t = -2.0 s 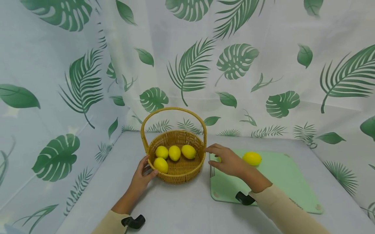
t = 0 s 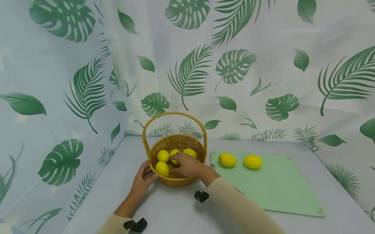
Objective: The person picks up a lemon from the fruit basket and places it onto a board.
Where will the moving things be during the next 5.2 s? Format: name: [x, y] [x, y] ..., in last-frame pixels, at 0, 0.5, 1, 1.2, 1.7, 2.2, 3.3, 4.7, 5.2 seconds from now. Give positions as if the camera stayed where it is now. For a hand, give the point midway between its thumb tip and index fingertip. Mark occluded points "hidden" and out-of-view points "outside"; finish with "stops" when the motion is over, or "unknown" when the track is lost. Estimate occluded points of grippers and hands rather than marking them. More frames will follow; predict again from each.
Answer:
yellow lemon: [162, 169] [162, 169] [162, 169] [162, 169] [167, 171] [171, 170] [183, 165] [195, 163] [204, 162]
right hand: [176, 165] [171, 167] [168, 168] [166, 168] [173, 168] [176, 169] [188, 167] [199, 164] [208, 162]

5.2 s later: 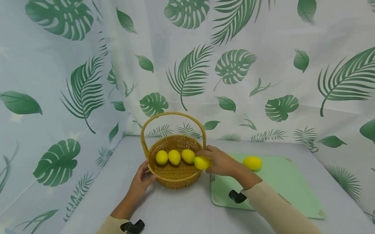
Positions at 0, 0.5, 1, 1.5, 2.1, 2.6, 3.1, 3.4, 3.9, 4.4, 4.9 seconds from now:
yellow lemon: [203, 162] [211, 164] [216, 165] [225, 164] [238, 164] [249, 163] [260, 165] [267, 167] [276, 168] [280, 168] [281, 168]
right hand: [207, 163] [215, 165] [221, 164] [230, 164] [244, 164] [254, 164] [264, 165] [270, 168] [280, 169] [284, 169] [287, 169]

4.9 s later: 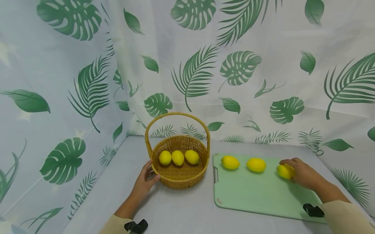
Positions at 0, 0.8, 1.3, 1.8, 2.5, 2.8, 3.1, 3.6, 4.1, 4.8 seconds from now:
right hand: [292, 172] [290, 169] [290, 168] [288, 169] [288, 169] [287, 167] [287, 166] [279, 167] [266, 165] [247, 167]

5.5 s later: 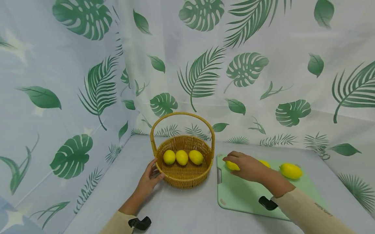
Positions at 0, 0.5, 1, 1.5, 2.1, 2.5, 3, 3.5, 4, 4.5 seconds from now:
right hand: [232, 167] [216, 164] [208, 163] [199, 164] [197, 161] [195, 160] [195, 157] [195, 157] [197, 158] [199, 161]

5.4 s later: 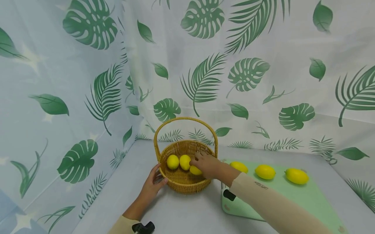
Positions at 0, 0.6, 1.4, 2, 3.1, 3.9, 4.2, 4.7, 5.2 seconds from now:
yellow lemon: [196, 169] [201, 165] [213, 170] [223, 173] [234, 183] [237, 188] [239, 190] stops
right hand: [203, 167] [207, 163] [220, 167] [231, 172] [242, 183] [246, 189] [248, 191] stops

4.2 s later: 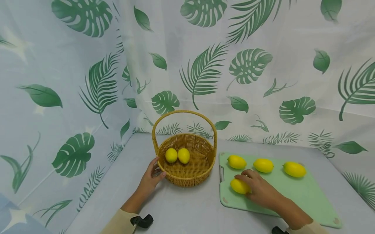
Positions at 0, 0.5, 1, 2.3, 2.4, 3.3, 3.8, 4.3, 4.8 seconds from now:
right hand: [247, 185] [248, 185] [246, 187] [234, 182] [232, 181] [216, 171] [203, 167] [195, 162] [189, 158]

